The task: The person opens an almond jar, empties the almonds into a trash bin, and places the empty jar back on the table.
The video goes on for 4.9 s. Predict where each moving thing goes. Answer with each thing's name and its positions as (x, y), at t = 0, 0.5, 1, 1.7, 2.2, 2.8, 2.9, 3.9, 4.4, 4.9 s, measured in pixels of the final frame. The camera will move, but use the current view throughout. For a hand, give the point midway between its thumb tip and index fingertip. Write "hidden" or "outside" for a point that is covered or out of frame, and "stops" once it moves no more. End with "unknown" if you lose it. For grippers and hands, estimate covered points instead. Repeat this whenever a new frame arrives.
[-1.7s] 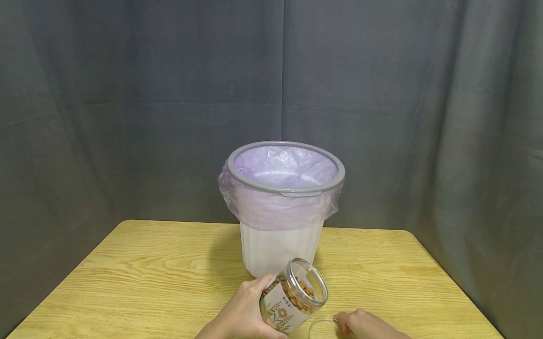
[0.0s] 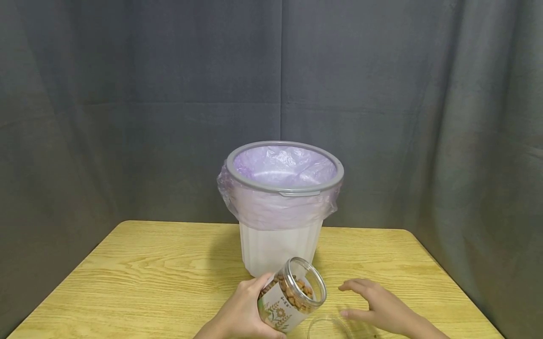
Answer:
right hand: (337, 293) (340, 277) (345, 256) (353, 227) (353, 215) (346, 200) (344, 197) (330, 177) stops

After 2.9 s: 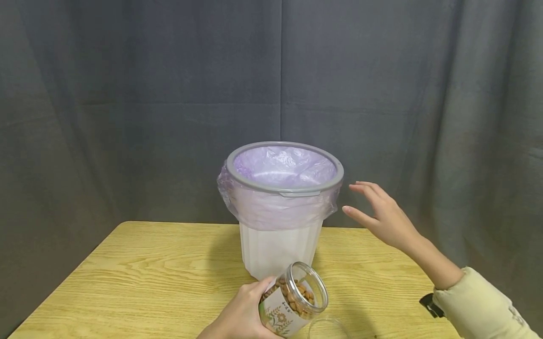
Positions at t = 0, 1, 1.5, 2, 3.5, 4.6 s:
clear jar of almonds: (293, 300) (294, 303) (294, 303) (294, 304) (285, 280) (271, 254)
left hand: (286, 300) (287, 301) (287, 301) (287, 301) (282, 282) (267, 260)
right hand: (344, 197) (330, 177) stops

